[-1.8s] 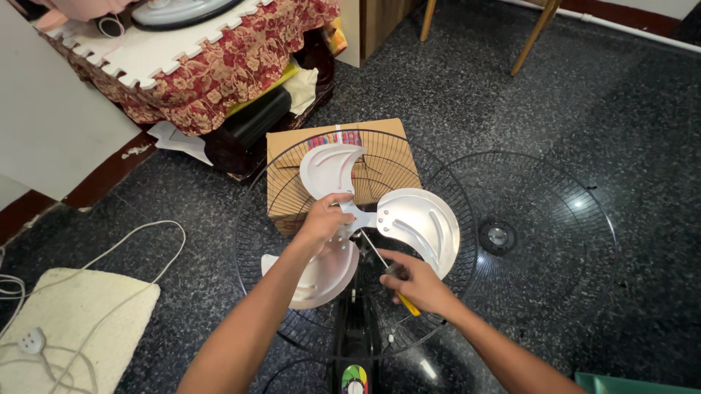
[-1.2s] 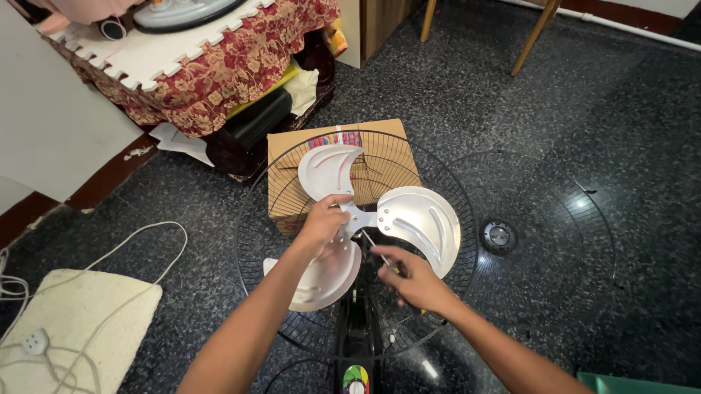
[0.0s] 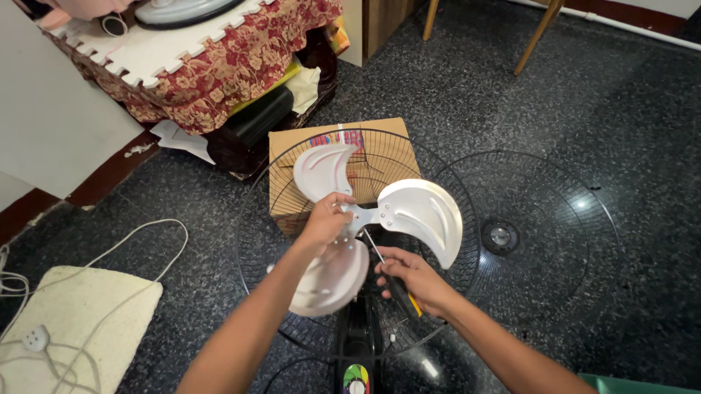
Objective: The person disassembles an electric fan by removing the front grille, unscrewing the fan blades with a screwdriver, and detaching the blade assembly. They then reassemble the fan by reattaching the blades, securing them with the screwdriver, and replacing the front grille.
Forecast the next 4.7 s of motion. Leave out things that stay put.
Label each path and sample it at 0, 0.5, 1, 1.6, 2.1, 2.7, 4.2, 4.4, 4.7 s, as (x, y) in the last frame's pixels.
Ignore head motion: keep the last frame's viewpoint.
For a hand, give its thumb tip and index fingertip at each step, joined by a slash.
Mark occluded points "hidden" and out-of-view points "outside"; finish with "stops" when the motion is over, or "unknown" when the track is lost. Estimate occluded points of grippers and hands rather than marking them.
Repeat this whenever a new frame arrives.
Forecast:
silver three-blade fan propeller: (358, 216) (362, 209) (360, 203) (393, 187) (560, 179) (512, 222) (497, 238) stops
left hand: (352, 216)/(354, 202) (358, 207)/(360, 194) (352, 201)/(353, 186) (386, 185)/(386, 165) (502, 201)/(508, 185) (362, 210)/(363, 197) (351, 237)/(346, 221) (332, 233)/(328, 212) (347, 255)/(335, 220)
right hand: (386, 266)/(377, 251) (386, 269)/(382, 242) (394, 295)/(381, 271) (413, 273)/(395, 245) (564, 234)/(556, 220) (520, 257)/(517, 248) (356, 240)/(356, 220) (352, 239)/(353, 221) (351, 238)/(354, 222)

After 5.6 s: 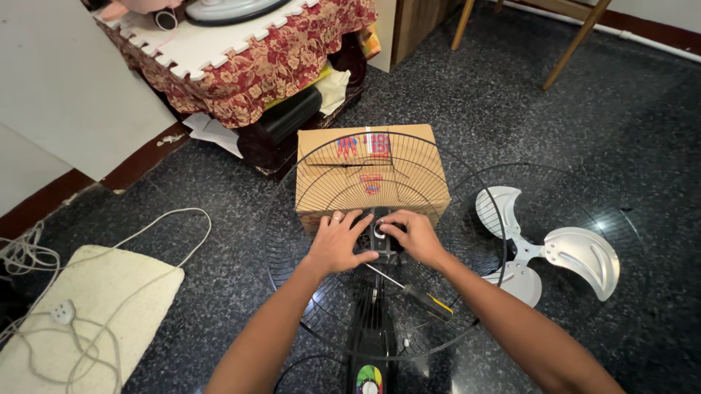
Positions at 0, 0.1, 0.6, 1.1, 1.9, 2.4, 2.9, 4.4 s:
silver three-blade fan propeller: (527, 251) (527, 251) (527, 251) (527, 251) (527, 251) (523, 250) (635, 194) (384, 219)
left hand: (376, 257)/(369, 216) (375, 256)/(368, 216) (375, 242)/(368, 219) (389, 222)/(381, 219) (379, 224)/(379, 217) (380, 224)/(379, 217) (379, 226)/(378, 219) (380, 230)/(374, 223)
right hand: (383, 228)/(382, 221) (383, 228)/(383, 222) (380, 231)/(378, 219) (384, 226)/(388, 223) (554, 238)/(555, 229) (516, 280)/(516, 277) (622, 253)/(636, 241) (421, 262)/(413, 250)

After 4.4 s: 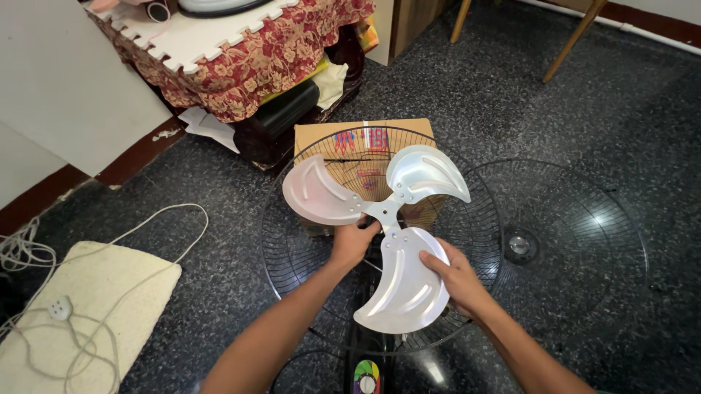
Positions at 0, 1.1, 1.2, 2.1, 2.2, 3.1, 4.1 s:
right hand: (422, 254)/(415, 242) (415, 226)/(409, 196) (402, 229)/(394, 198) (397, 224)/(399, 213) (398, 222)/(399, 216) (401, 230)/(378, 219) (401, 216)/(386, 217)

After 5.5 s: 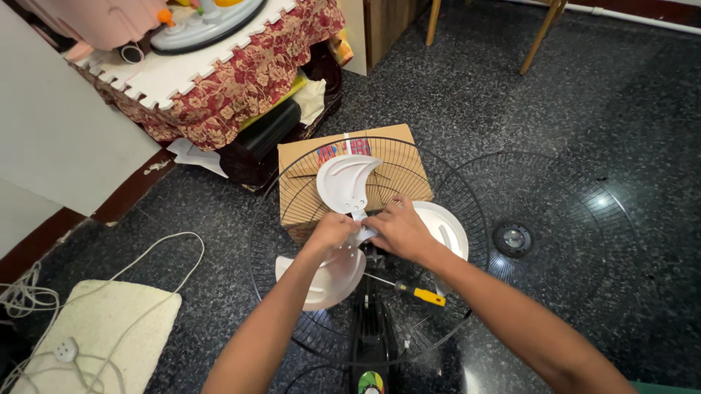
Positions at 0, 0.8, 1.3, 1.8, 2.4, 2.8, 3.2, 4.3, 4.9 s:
yellow and black screwdriver: (404, 288) (404, 288) (396, 285) (393, 291) (389, 290) stops
right hand: (372, 243)/(364, 223) (373, 239)/(368, 222) (388, 293)/(388, 272) (397, 301)/(393, 270) (390, 291)/(386, 260) (390, 291)/(387, 260) (399, 279)/(385, 275) (394, 272)/(387, 285) (392, 276)/(394, 285)

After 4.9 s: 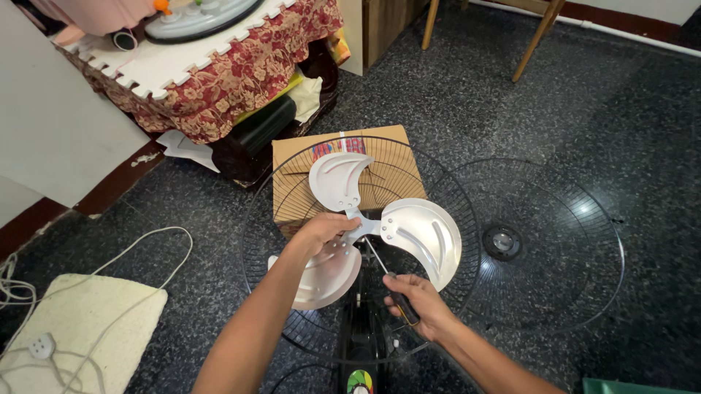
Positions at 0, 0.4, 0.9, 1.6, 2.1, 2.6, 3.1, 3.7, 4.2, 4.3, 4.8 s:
yellow and black screwdriver: (391, 281) (390, 283) (386, 283) (387, 283) (384, 283) (394, 291) (466, 247) (454, 254) (393, 301) (392, 304) (390, 293)
left hand: (358, 222)/(357, 230) (353, 214)/(358, 224) (349, 217)/(355, 223) (352, 221)/(355, 226) (352, 217)/(351, 228) (350, 216)/(348, 221) (375, 230)/(373, 214) (363, 252)/(367, 235) (362, 258)/(361, 238) (359, 255)/(358, 236) (364, 241)/(352, 218)
right hand: (388, 275)/(391, 284) (388, 275)/(387, 286) (385, 276)/(383, 286) (391, 276)/(383, 286) (388, 278)/(382, 287) (393, 292)/(388, 287) (463, 257)/(458, 239) (457, 271)/(446, 255) (402, 311)/(386, 301) (401, 314)/(384, 302) (535, 260)/(525, 266)

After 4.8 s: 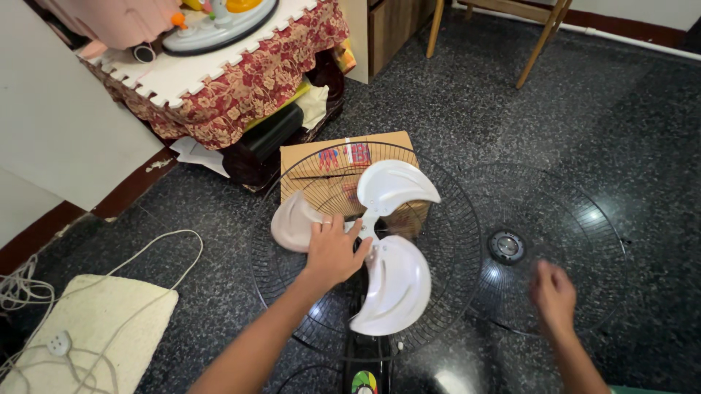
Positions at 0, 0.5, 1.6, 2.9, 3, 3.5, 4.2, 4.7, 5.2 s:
black wire front grille with round logo cap: (506, 246) (506, 246) (605, 137) (383, 179) (374, 178) (357, 192) (348, 197) (357, 201) (353, 213)
left hand: (370, 242)/(359, 220) (380, 245)/(369, 217) (516, 207)/(513, 187) (262, 229)/(277, 214) (263, 226)/(273, 223) (272, 236)/(254, 251) (265, 236)/(253, 234) (272, 238)/(260, 232) (270, 252)/(264, 243)
right hand: (541, 264)/(531, 269) (485, 295)/(470, 313) (565, 256)/(592, 239) (511, 186)/(496, 196) (501, 189)/(490, 195) (479, 194)/(472, 211) (468, 203)/(464, 211) (468, 216)/(470, 219) (464, 224)/(477, 218)

